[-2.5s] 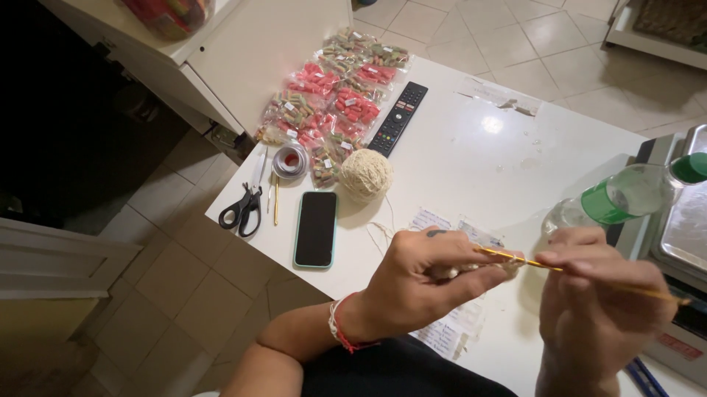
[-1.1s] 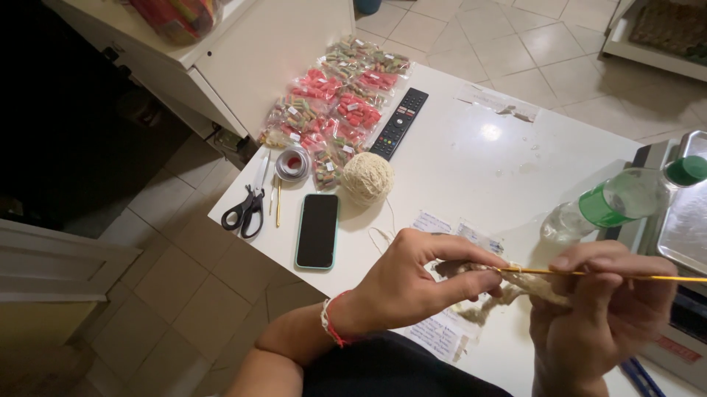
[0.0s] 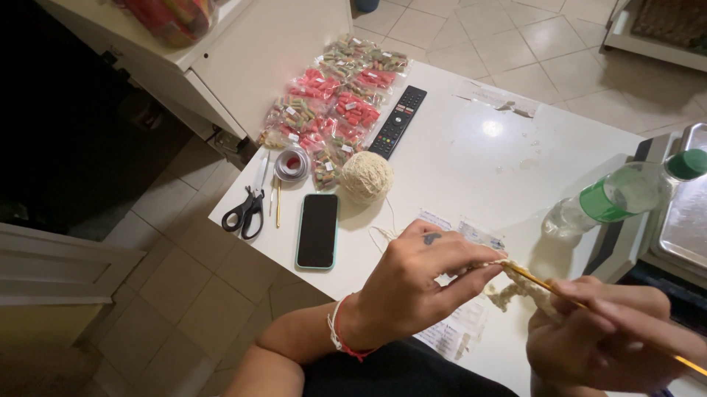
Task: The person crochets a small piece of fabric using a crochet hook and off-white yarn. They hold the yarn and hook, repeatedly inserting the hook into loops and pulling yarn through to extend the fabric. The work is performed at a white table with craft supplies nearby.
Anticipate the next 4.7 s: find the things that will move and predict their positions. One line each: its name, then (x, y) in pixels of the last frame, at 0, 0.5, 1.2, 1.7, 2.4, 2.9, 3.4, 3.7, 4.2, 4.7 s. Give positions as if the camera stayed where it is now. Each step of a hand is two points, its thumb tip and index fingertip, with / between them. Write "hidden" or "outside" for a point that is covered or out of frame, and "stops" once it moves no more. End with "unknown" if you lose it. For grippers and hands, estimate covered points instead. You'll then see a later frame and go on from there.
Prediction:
gold crochet hook: (597, 313) (592, 325) (582, 269) (577, 264) (561, 292) (602, 269) (583, 262) (549, 255) (584, 271) (590, 289)
off-white crocheted fabric piece: (519, 280) (520, 280) (514, 275) (528, 279) (518, 277) (499, 278) (478, 292) (492, 265) (507, 276) (515, 277)
left hand: (495, 271)/(501, 260) (496, 272)/(500, 262) (501, 279)/(510, 259) (503, 276)/(510, 269) (514, 285)/(524, 247) (500, 285)/(512, 277) (486, 287)/(500, 287) (498, 280)/(511, 261) (489, 278)/(503, 263) (492, 268)/(498, 260)
right hand: (607, 277)/(581, 307) (598, 298)/(607, 312) (574, 268)/(581, 266) (583, 266)/(579, 262) (533, 277)/(553, 280) (594, 269)/(610, 264) (588, 262)/(590, 257) (554, 258)/(543, 253) (587, 272)/(578, 267) (605, 277)/(611, 289)

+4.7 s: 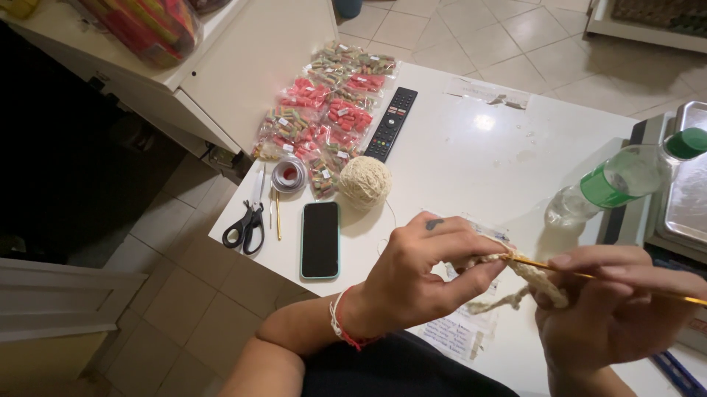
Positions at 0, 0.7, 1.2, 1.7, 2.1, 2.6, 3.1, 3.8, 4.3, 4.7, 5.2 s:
gold crochet hook: (602, 279) (554, 317) (571, 258) (614, 252) (597, 263) (552, 277) (605, 259) (546, 254) (609, 275) (601, 302) (555, 280)
off-white crocheted fabric piece: (525, 273) (518, 274) (522, 263) (535, 275) (528, 263) (516, 268) (499, 274) (499, 272) (525, 282) (522, 277) (512, 267)
left hand: (500, 266)/(505, 258) (498, 253)/(492, 247) (501, 270)/(506, 254) (501, 271)/(508, 263) (498, 257)/(505, 243) (507, 267)/(514, 246) (504, 283)/(515, 269) (506, 290)/(508, 270) (499, 281)/(508, 269) (499, 271)/(508, 254) (497, 272)/(511, 257)
right hand: (616, 266)/(623, 277) (541, 308)/(566, 319) (566, 256)/(566, 259) (622, 247)/(607, 249) (582, 255)/(588, 259) (527, 275)/(545, 278) (607, 261)/(622, 255) (549, 253)/(546, 253) (619, 271)/(620, 269) (595, 287)/(601, 295) (541, 283)/(551, 273)

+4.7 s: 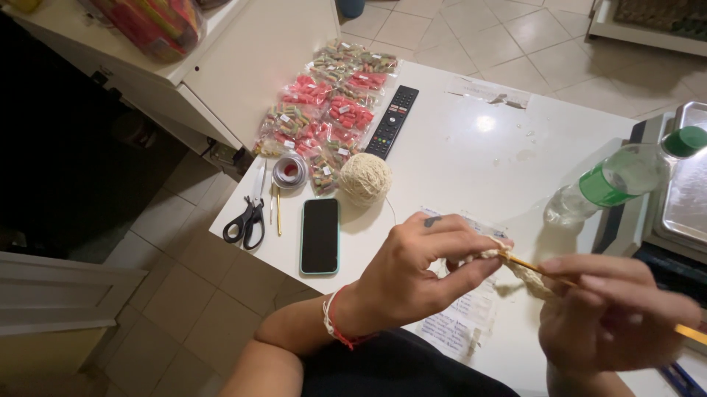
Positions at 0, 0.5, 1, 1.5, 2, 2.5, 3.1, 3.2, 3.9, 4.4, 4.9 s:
gold crochet hook: (597, 294) (552, 273) (607, 247) (585, 285) (587, 258) (612, 258) (606, 274) (603, 277) (538, 314) (538, 319) (549, 275)
off-white crocheted fabric piece: (519, 270) (510, 260) (528, 272) (526, 260) (504, 256) (484, 296) (497, 260) (499, 258) (495, 240) (493, 246) (500, 255)
left hand: (497, 264)/(506, 247) (495, 265)/(508, 250) (502, 265)/(511, 252) (505, 240)/(498, 220) (503, 266)/(510, 249) (481, 293)/(488, 291) (503, 273)/(506, 255) (505, 269)/(508, 253) (488, 246)/(500, 231) (484, 250)/(499, 233) (499, 265)/(502, 248)
right hand: (591, 279)/(597, 287) (538, 277)/(548, 267) (608, 248)/(604, 251) (574, 272)/(580, 277) (580, 265)/(579, 257) (619, 257)/(608, 251) (615, 274)/(635, 268) (613, 273)/(638, 278) (525, 311)/(539, 322) (520, 313)/(534, 327) (528, 271)/(552, 281)

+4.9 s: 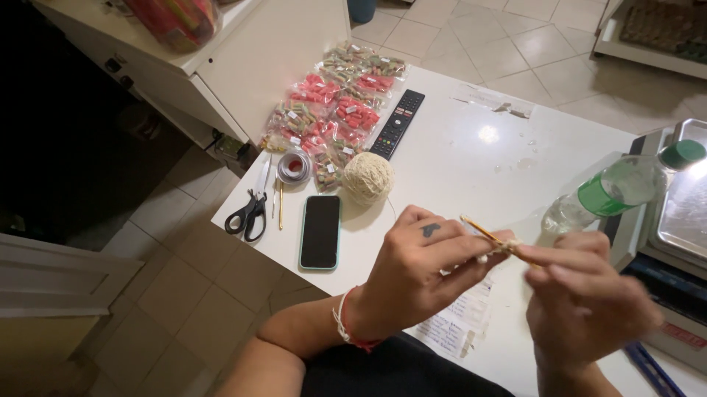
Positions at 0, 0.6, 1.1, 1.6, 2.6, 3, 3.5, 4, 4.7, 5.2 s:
gold crochet hook: (547, 271) (573, 252) (538, 293) (588, 257) (596, 273) (580, 295) (578, 310) (525, 310) (597, 256) (567, 250)
off-white crocheted fabric piece: (500, 249) (500, 256) (501, 243) (490, 265) (490, 256) (487, 250) (492, 248) (490, 239) (492, 249) (504, 242)
left hand: (499, 259)/(502, 243) (499, 263)/(504, 256) (503, 241)/(499, 223) (495, 270)/(502, 265) (497, 270)/(498, 254) (494, 257)/(501, 238) (496, 255)/(503, 238) (487, 248)/(491, 234) (495, 255)/(494, 250) (501, 249)/(502, 237)
right hand: (526, 267)/(549, 277) (573, 254)/(587, 251) (532, 281)/(530, 285) (581, 255)/(602, 253) (595, 266)/(620, 271) (572, 273)/(568, 276) (569, 288)/(581, 313) (508, 300)/(524, 306) (596, 251)/(615, 253) (560, 252)/(581, 253)

